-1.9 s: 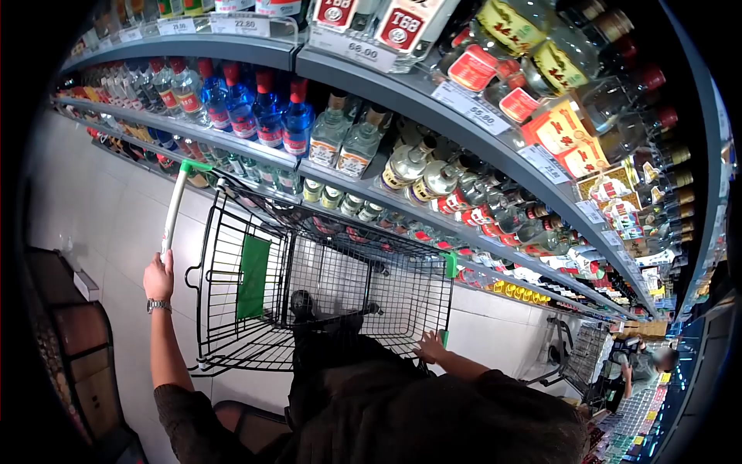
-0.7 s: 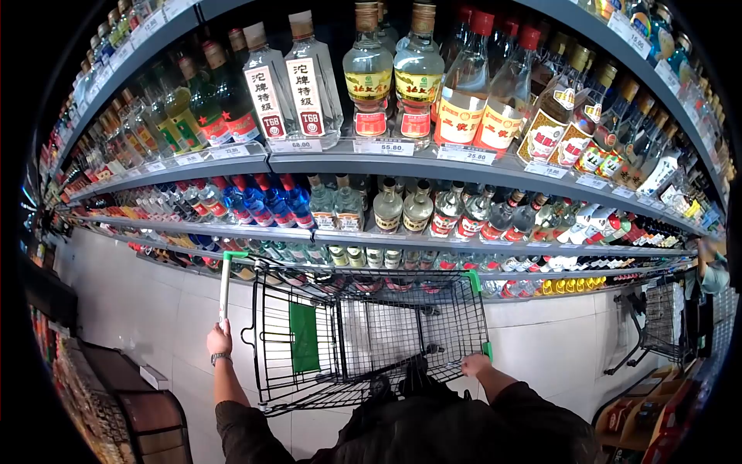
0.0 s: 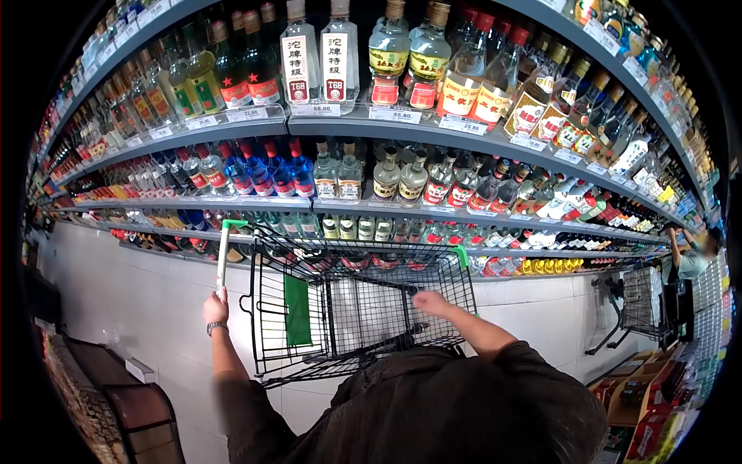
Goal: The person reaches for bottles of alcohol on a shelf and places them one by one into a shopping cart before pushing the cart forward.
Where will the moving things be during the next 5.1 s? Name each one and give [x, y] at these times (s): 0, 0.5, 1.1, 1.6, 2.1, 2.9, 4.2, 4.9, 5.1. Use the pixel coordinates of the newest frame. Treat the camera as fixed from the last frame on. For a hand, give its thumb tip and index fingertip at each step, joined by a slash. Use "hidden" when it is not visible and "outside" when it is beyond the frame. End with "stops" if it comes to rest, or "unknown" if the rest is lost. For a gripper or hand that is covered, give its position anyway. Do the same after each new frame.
right hand: [412, 303]/[413, 304] [377, 159]/[386, 169] [367, 153]/[371, 164] [391, 127]/[394, 120] [374, 129]/[379, 118] [407, 167]/[417, 153] [408, 137]/[409, 126] [445, 163]/[446, 142] [444, 164]/[444, 147]

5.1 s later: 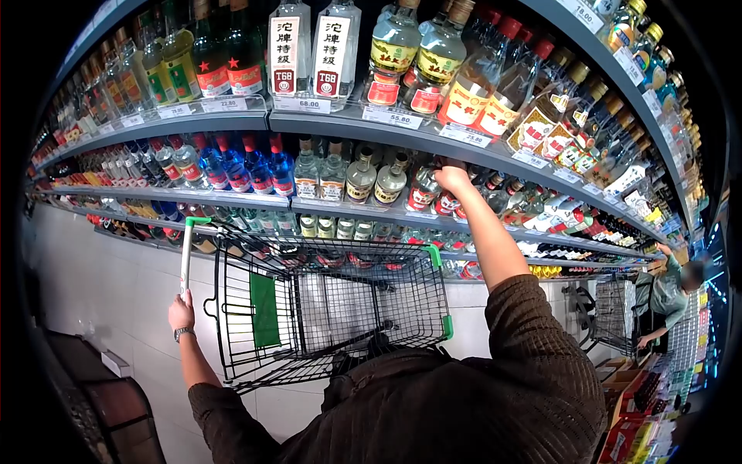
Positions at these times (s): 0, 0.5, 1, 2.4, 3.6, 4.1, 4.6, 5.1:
right hand: [436, 171]/[437, 153] [435, 142]/[440, 135] [434, 140]/[440, 130] [394, 171]/[393, 156] [366, 166]/[369, 139] [362, 164]/[366, 154] [348, 192]/[346, 167] [394, 328]/[388, 317]

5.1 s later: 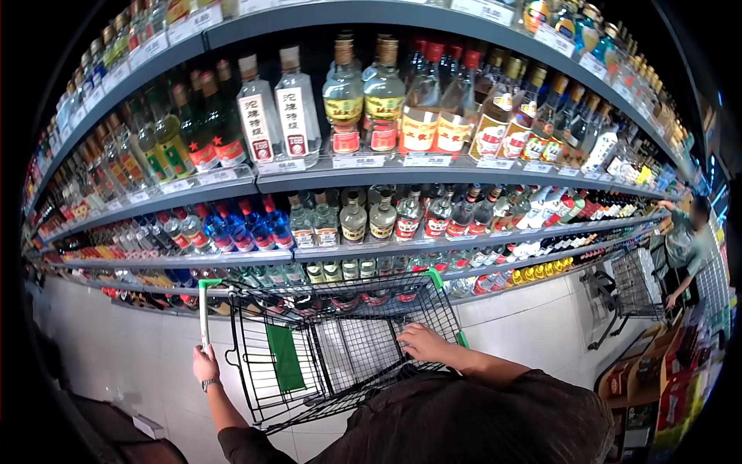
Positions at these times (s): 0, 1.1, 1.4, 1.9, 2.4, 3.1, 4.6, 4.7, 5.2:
black wire shopping cart with green trim: [339, 346] [339, 346] [339, 346] [339, 346] [339, 346] [339, 346] [338, 343] [339, 342] [368, 345]
left hand: [208, 347]/[200, 349] [413, 416]/[423, 404] [402, 417]/[411, 404] [396, 390]/[398, 374] [456, 337]/[455, 329] [554, 367]/[556, 363] [371, 409]/[360, 401] [370, 410]/[361, 401] [384, 413]/[382, 403]
right hand: [406, 349]/[399, 340] [371, 446]/[367, 435] [369, 448]/[350, 431] [368, 440]/[342, 430] [451, 428]/[447, 409] [519, 424]/[520, 422] [462, 361]/[455, 357] [463, 357]/[458, 355] [496, 374]/[485, 357]

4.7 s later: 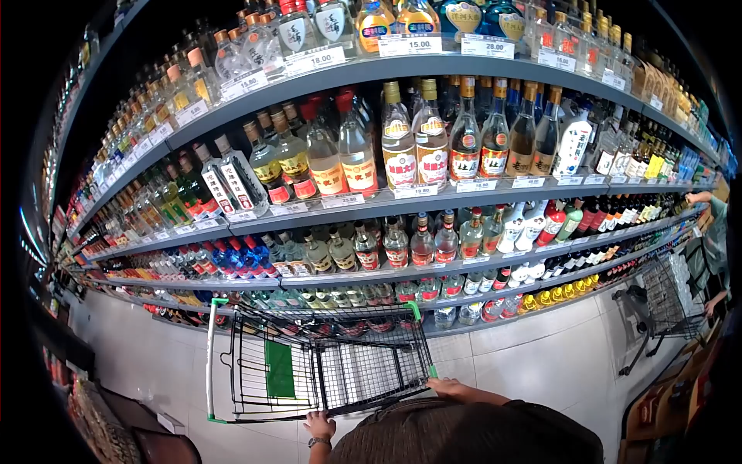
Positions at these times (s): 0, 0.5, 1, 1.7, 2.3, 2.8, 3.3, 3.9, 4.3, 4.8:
black wire shopping cart with green trim: [323, 360] [347, 365] [356, 366] [332, 362] [315, 366] [305, 362] stops
left hand: [333, 421]/[327, 412] [343, 426]/[343, 417] [356, 432]/[355, 422] [332, 425]/[329, 416] [303, 424]/[304, 416] [298, 419]/[296, 412] [297, 415]/[294, 408] [299, 412]/[296, 406] [302, 410]/[295, 404] [309, 412]/[303, 405]
right hand: [427, 386]/[428, 384] [463, 408]/[453, 389] [456, 404]/[470, 375] [437, 399]/[440, 375] [424, 393]/[424, 388] [407, 396]/[406, 378] [405, 390]/[401, 365] [408, 377]/[401, 365] [410, 367]/[406, 366] [416, 368]/[414, 364]

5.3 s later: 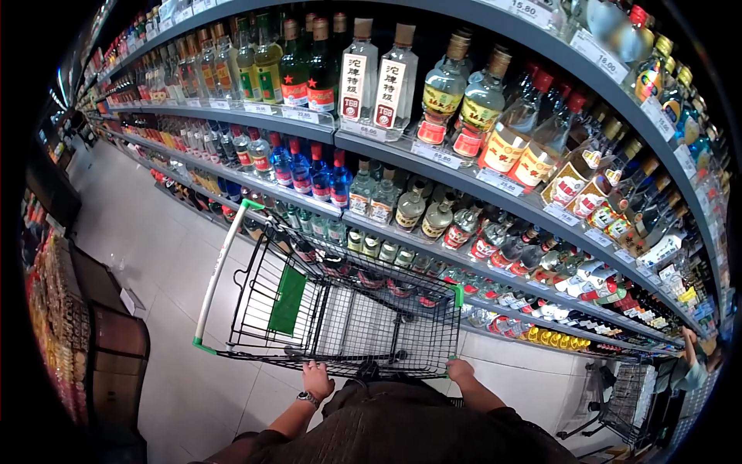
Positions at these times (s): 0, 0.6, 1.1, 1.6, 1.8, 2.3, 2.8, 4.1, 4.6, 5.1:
black wire shopping cart with green trim: [339, 307] [352, 316] [357, 317] [357, 323] stops
clear bottle with yellow and red labels, gold cap: [480, 108] [480, 108] [480, 108] [480, 108] [480, 108] [480, 111] [488, 124] [341, 285] stops
left hand: [331, 381]/[322, 368] [358, 392]/[345, 375] [363, 390]/[354, 376] [223, 291]/[220, 285] [235, 283]/[233, 289] stops
right hand: [450, 370]/[445, 365] [461, 375]/[458, 371] [462, 378]/[465, 373] [483, 243]/[494, 199] [490, 116]/[527, 81] [488, 72]/[501, 79] [503, 126]/[525, 99] [339, 283]/[339, 274] [335, 285]/[336, 272] [355, 304]/[353, 291]

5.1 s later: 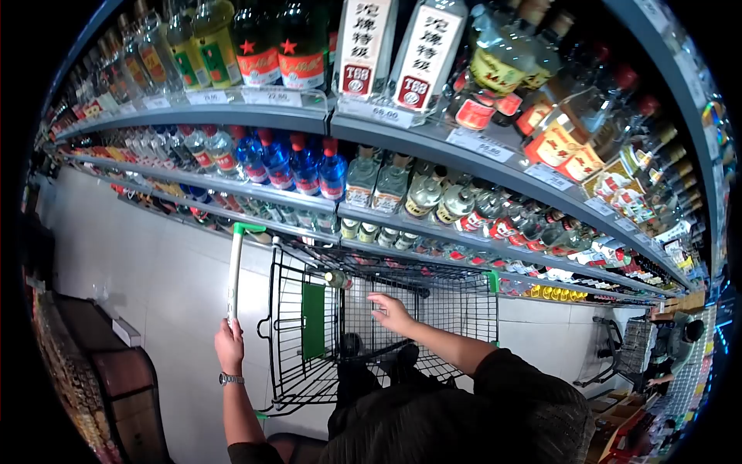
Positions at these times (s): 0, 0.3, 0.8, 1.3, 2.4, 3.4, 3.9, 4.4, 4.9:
clear bottle with yellow and red labels, gold cap: [499, 67] [499, 67] [497, 66] [521, 77] [365, 308] [341, 301] [335, 298] stops
right hand: [373, 313]/[367, 298] [512, 198]/[534, 168] [484, 59]/[525, 57] [506, 87]/[552, 52] [360, 311]/[365, 294] [337, 305]/[336, 291] [353, 317]/[352, 299] [522, 107]/[554, 76] [536, 26]/[560, 29]

